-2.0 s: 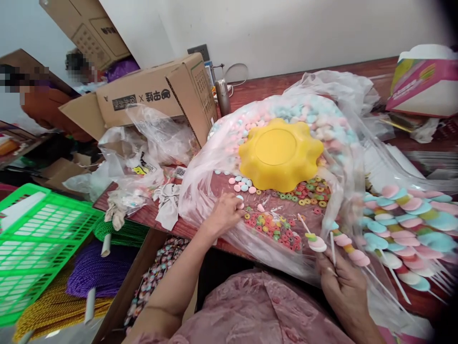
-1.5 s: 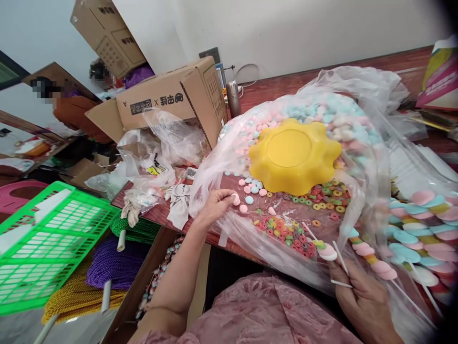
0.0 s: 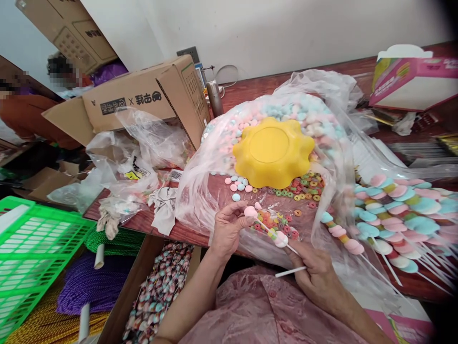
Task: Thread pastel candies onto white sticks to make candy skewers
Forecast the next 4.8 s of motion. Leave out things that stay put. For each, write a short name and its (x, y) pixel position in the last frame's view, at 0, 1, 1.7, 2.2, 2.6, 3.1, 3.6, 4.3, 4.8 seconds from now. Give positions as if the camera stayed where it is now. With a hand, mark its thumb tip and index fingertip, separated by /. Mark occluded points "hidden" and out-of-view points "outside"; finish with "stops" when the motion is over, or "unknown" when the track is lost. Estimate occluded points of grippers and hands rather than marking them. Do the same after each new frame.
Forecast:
white stick with pink and white candies: (280, 239) (279, 234) (286, 236) (341, 232) (325, 235) (307, 232) (287, 230) (280, 236) (305, 231)
plain white stick: (290, 272) (291, 260) (302, 264) (374, 260) (346, 265) (317, 256) (294, 251) (298, 266) (328, 253)
pink marshmallow: (250, 212) (256, 214) (271, 220) (331, 217) (314, 221) (296, 221) (276, 221) (272, 230) (299, 220)
small candy rings: hidden hidden hidden hidden hidden (271, 199) (260, 206) (259, 222) (294, 213)
left hand: (256, 221)/(247, 205) (258, 220)/(259, 208) (273, 232)/(278, 214) (284, 200)/(295, 199) (272, 201)/(283, 201) (267, 202)/(276, 206) (264, 210)/(262, 201) (268, 226)/(265, 225) (235, 210)/(236, 211)
right hand: (291, 251)/(275, 240) (289, 246)/(277, 249) (291, 247)/(276, 243) (339, 242)/(326, 236) (328, 244)/(316, 242) (313, 240)/(305, 240) (296, 239)/(286, 236) (291, 249)/(279, 238) (306, 242)/(300, 238)

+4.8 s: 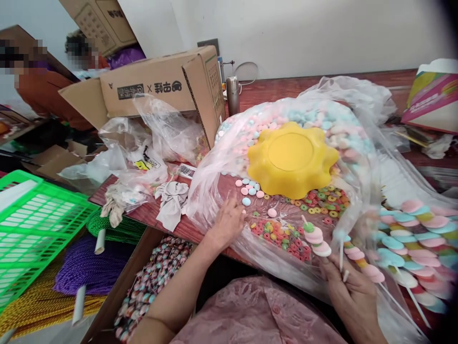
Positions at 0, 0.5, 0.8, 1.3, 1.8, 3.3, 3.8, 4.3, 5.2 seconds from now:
white stick with pink and white candies: (321, 248) (310, 254) (304, 254) (306, 254) (293, 249) (292, 250) (290, 247) (317, 259) (377, 267)
plain white stick: (346, 276) (325, 286) (313, 286) (327, 295) (298, 284) (297, 284) (282, 273) (325, 297) outside
pink marshmallow: (314, 236) (301, 243) (294, 244) (295, 245) (280, 239) (280, 238) (276, 237) (303, 247) (369, 249)
pink marshmallow: hidden hidden (242, 190) (251, 203) (262, 221) (267, 227) (278, 229) (290, 232) (360, 233)
small candy rings: (309, 227) (293, 235) (286, 237) (287, 238) (273, 233) hidden hidden hidden hidden
left hand: (243, 215)/(245, 216) (244, 209)/(245, 213) (243, 192)/(245, 191) (260, 208)/(251, 198) (269, 227)/(263, 213) (271, 226)/(275, 222) (279, 221)/(279, 230) (274, 223)/(270, 206) (317, 214)/(309, 217)
right hand: (321, 260)/(314, 255) (316, 266)/(305, 255) (313, 266)/(301, 256) (311, 265)/(300, 254) (306, 264)/(290, 251) (299, 265)/(283, 252) (295, 265)/(280, 255) (337, 282)/(317, 267) (433, 326)/(428, 286)

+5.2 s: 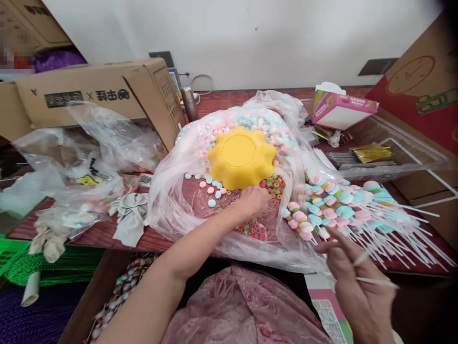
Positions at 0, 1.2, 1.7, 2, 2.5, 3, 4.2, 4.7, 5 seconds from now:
white stick with blue and pink candies: (358, 261) (270, 228) (265, 228) (264, 227) (266, 229) (251, 228) (256, 233) (288, 224) (279, 229)
plain white stick: (375, 282) (295, 259) (286, 258) (285, 257) (291, 264) (266, 257) (272, 260) (304, 245) (289, 253)
blue and pink marshmallow: hidden hidden hidden (218, 192) (223, 195) (233, 210) (246, 221) (288, 224) (279, 229)
left hand: (268, 200)/(264, 204) (212, 193)/(216, 192) (225, 203)/(222, 201) (218, 196)/(222, 193) (227, 196)/(227, 189) (238, 215)/(233, 202) (248, 232)/(251, 218) (262, 217)/(270, 214) (242, 206)/(246, 209)
right hand: (332, 257)/(329, 232) (269, 241)/(266, 238) (268, 240)/(264, 237) (268, 240)/(263, 237) (269, 243)/(264, 238) (264, 245)/(253, 230) (265, 249)/(253, 236) (290, 239)/(281, 232) (289, 244)/(275, 237)

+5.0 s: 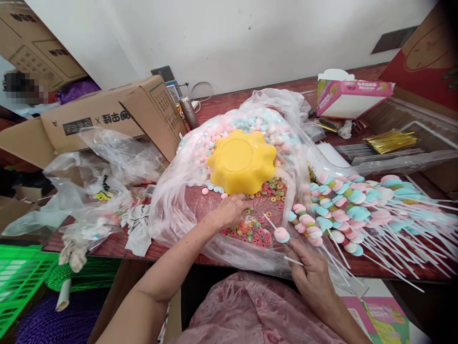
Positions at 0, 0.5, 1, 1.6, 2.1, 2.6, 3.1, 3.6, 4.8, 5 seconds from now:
white stick with blue and pink candies: (281, 235) (274, 232) (267, 242) (262, 243) (260, 244) (275, 234) (270, 239) (273, 239) (258, 243) (254, 241)
plain white stick: (293, 261) (282, 255) (270, 271) (276, 266) (274, 269) (296, 258) (283, 267) (289, 266) (272, 277) (263, 271)
blue and pink marshmallow: (281, 235) (274, 232) (267, 242) (262, 243) (262, 244) (275, 234) (270, 239) (273, 239) (258, 243) (254, 241)
blue and white marshmallow: hidden hidden hidden hidden hidden (234, 212) (234, 212) hidden (219, 219) (219, 223)
small candy rings: hidden (244, 214) (247, 226) (243, 230) (243, 234) (269, 229) (264, 234) (267, 234) (250, 238) (247, 237)
left hand: (244, 211)/(248, 214) (245, 218)/(243, 221) (241, 233)/(244, 238) (244, 233)/(235, 239) (244, 238)/(239, 216) (229, 216)/(227, 209) (216, 213)/(219, 214) unknown
right hand: (293, 251)/(278, 244) (284, 247)/(270, 240) (293, 263)/(265, 243) (272, 255)/(258, 250) (272, 254)/(258, 248) (276, 247)/(270, 242) (273, 250)/(265, 243) (275, 252)/(269, 243) (265, 254)/(253, 248) (262, 252)/(249, 244)

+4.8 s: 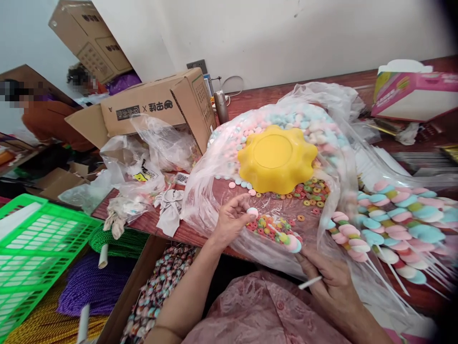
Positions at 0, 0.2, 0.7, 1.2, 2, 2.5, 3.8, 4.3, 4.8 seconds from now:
white stick with blue and pink candies: (293, 245) (288, 242) (286, 243) (287, 239) (284, 236) (299, 245) (341, 254) (306, 247) (299, 251)
plain white stick: (310, 283) (298, 275) (294, 277) (295, 274) (295, 264) (312, 275) (372, 303) (314, 280) (299, 281)
blue and pink marshmallow: (293, 245) (288, 242) (286, 243) (287, 240) (284, 237) (299, 245) (341, 255) (306, 248) (300, 251)
blue and white marshmallow: (252, 213) (256, 216) (260, 218) (266, 220) (271, 220) hidden (337, 243) (295, 237) (286, 239)
small candy rings: (283, 238) (279, 236) (277, 236) (278, 235) (276, 232) hidden hidden hidden hidden
small candy rings: hidden hidden hidden hidden hidden hidden hidden (285, 226) (275, 228)
left hand: (257, 216)/(251, 197) (261, 222)/(252, 201) (265, 225)/(255, 212) (267, 226)/(267, 223) (270, 227)/(274, 213) (298, 249)/(307, 232) (308, 212)/(310, 214) (287, 230)/(280, 223) (280, 230)/(278, 227)
right hand: (301, 258)/(288, 249) (297, 255)/(283, 244) (297, 258)/(281, 245) (301, 258)/(282, 243) (292, 250)/(275, 239) (299, 254)/(295, 264) (335, 261)/(328, 265) (312, 260)/(301, 252) (314, 268)/(299, 251)

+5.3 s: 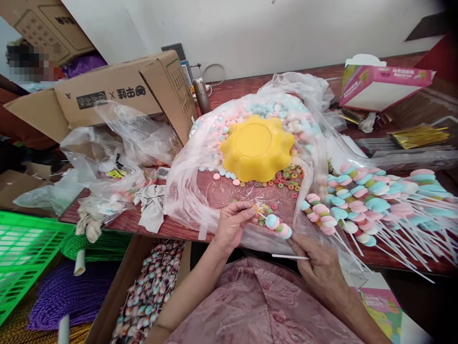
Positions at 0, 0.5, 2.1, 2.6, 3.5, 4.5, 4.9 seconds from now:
white stick with blue and pink candies: (283, 231) (283, 230) hidden (305, 225) (303, 226) (272, 231) (271, 232)
plain white stick: (290, 257) (284, 256) hidden (307, 250) (306, 251) (271, 258) (274, 262)
blue and pink marshmallow: (283, 231) (282, 230) hidden (305, 226) (303, 226) (272, 231) (271, 232)
blue and white marshmallow: (272, 222) (271, 223) hidden (297, 217) (296, 219) (262, 223) (260, 223)
pastel marshmallow: hidden hidden hidden hidden (224, 176) (243, 209) (246, 211)
small candy rings: (258, 213) (264, 217) hidden (291, 213) (289, 215) (254, 218) (253, 218)
left hand: (258, 211)/(252, 207) (264, 219)/(266, 216) (223, 180)/(226, 182) (217, 181)/(221, 183) (228, 177)/(231, 172) (247, 214)/(243, 206) (246, 219)/(253, 218)

